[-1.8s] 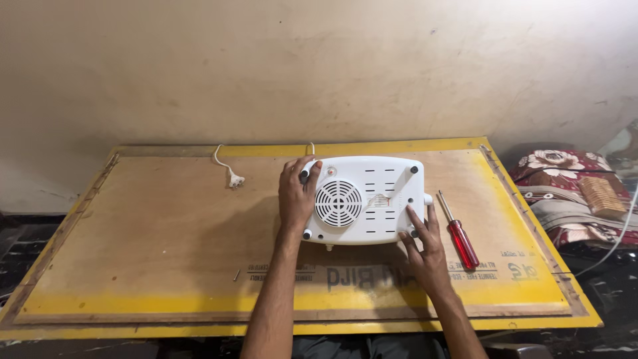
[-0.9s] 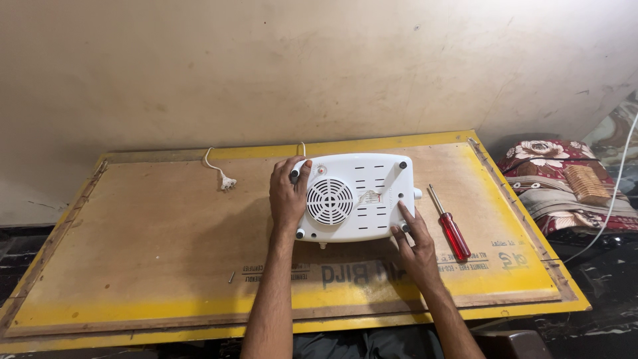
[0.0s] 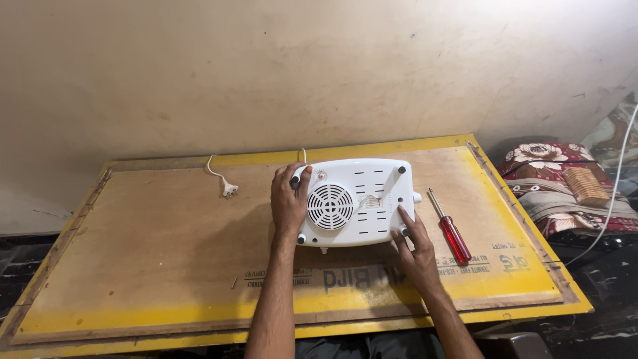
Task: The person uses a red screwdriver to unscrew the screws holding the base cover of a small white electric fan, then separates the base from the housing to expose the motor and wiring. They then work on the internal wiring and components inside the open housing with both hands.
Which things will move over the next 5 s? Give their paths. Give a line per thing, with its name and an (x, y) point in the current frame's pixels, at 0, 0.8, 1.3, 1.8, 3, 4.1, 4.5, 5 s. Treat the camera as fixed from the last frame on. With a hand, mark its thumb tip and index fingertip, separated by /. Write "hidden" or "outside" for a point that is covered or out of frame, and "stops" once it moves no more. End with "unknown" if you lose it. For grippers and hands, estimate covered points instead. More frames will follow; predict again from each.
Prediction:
red-handled screwdriver: (450, 231) (450, 231) (450, 231) (450, 231) (441, 228) (418, 213) stops
right hand: (393, 232)/(399, 207) (393, 232)/(399, 207) (393, 231)/(397, 206) (417, 231)/(428, 206) (441, 237)/(465, 224) (420, 227)/(425, 219) (417, 223)/(424, 215) (415, 220)/(430, 199)

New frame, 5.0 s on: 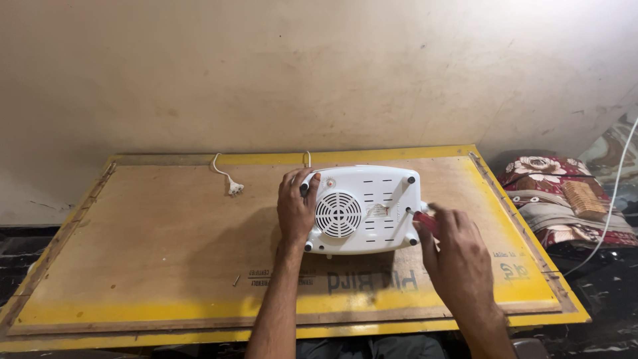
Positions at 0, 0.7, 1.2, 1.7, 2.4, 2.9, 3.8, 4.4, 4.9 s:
red-handled screwdriver: (424, 219) (422, 217) (428, 220) (423, 218) (423, 217) (419, 213) (453, 231) (446, 234) (455, 241)
right hand: (419, 225)/(434, 205) (420, 230)/(426, 221) (419, 227)/(452, 192) (431, 237)/(431, 224) (432, 214)/(442, 197) (424, 219)/(425, 212) (450, 246)/(462, 241) (434, 245)/(454, 231) (384, 253)/(403, 201)

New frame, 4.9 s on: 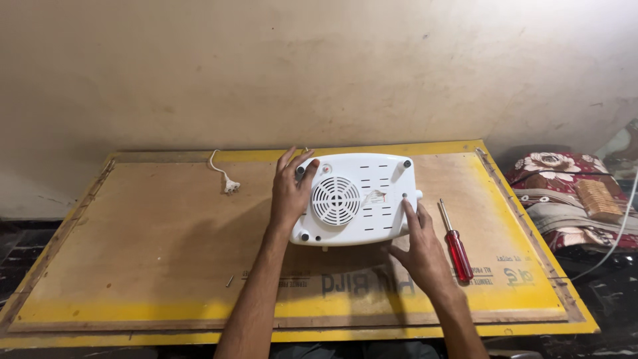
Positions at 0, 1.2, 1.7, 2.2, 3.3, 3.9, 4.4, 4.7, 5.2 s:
white plastic appliance with vented base cover: (356, 199) (359, 202) (356, 200) (362, 206) (350, 217) (345, 218) (346, 219) (341, 213) (340, 213)
red-handled screwdriver: (456, 245) (456, 245) (456, 245) (456, 245) (453, 245) (476, 254) (436, 256) (460, 259) (436, 252)
left hand: (317, 164)/(311, 154) (318, 164)/(315, 159) (312, 164)/(310, 158) (313, 175)/(310, 167) (300, 189)/(296, 176) (294, 192)/(291, 179) (341, 193)/(316, 170) (385, 192)/(354, 171) (385, 196)/(353, 175)
right hand: (385, 252)/(405, 199) (403, 244)/(421, 211) (402, 242)/(418, 206) (418, 238)/(423, 208) (452, 267)/(468, 254) (491, 272)/(516, 264) (433, 272)/(448, 255) (459, 278)/(479, 266) (431, 270)/(453, 253)

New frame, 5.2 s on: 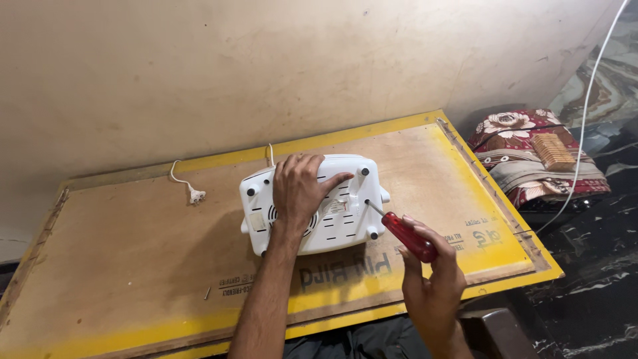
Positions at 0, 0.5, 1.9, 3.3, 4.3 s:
white plastic appliance with vented base cover: (313, 204) (318, 205) (325, 200) stops
red-handled screwdriver: (401, 229) (383, 222) (392, 206) (381, 197) (381, 196)
left hand: (353, 180)/(320, 164) (360, 180)/(326, 164) (365, 171)/(332, 156) (365, 165)/(331, 160) (366, 164)/(332, 158)
right hand: (403, 246)/(421, 227) (376, 232)/(389, 217) (394, 199)/(415, 199) (396, 220)/(387, 201) (408, 213)/(389, 194)

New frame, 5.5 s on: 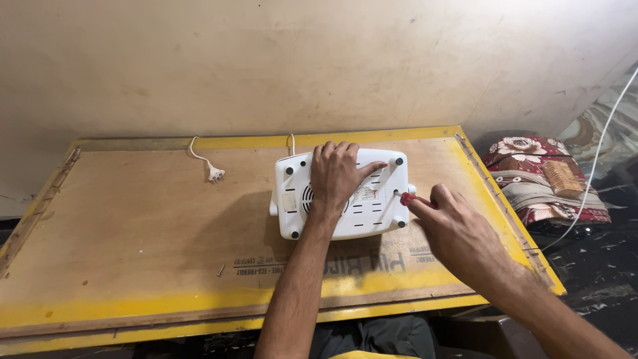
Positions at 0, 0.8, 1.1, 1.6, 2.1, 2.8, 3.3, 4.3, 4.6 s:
red-handled screwdriver: (408, 199) (415, 205) (413, 200) (405, 199) (408, 199) (409, 201) (411, 203) (447, 206) (438, 213)
right hand: (420, 225)/(410, 200) (410, 217)/(411, 191) (415, 205)/(424, 189) (408, 218)/(409, 199) (415, 227)/(414, 188) (417, 226)/(406, 201) (410, 218)/(424, 204) (457, 214)/(461, 212) (441, 229)/(452, 226)

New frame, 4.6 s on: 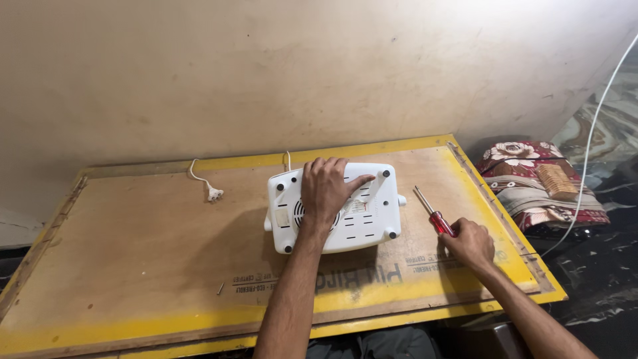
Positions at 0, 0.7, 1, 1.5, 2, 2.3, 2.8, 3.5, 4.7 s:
white plastic appliance with vented base cover: (335, 207) (333, 209) (332, 210) (333, 207) (333, 202) (335, 198) (343, 196) (344, 198) (339, 200)
left hand: (375, 181)/(344, 166) (372, 180)/(341, 167) (373, 183)/(343, 165) (377, 193)/(351, 159) (361, 238)/(362, 156) (372, 204)/(360, 146) (293, 180)/(275, 163) (289, 184)/(280, 168) (289, 185)/(267, 166)
right hand: (443, 237)/(454, 234) (377, 187)/(379, 163) (379, 186)/(381, 166) (378, 182)/(380, 164) (377, 177)/(378, 159) (378, 172)/(378, 157) (382, 172)/(393, 155) (384, 170)/(392, 158) (387, 172)/(390, 160)

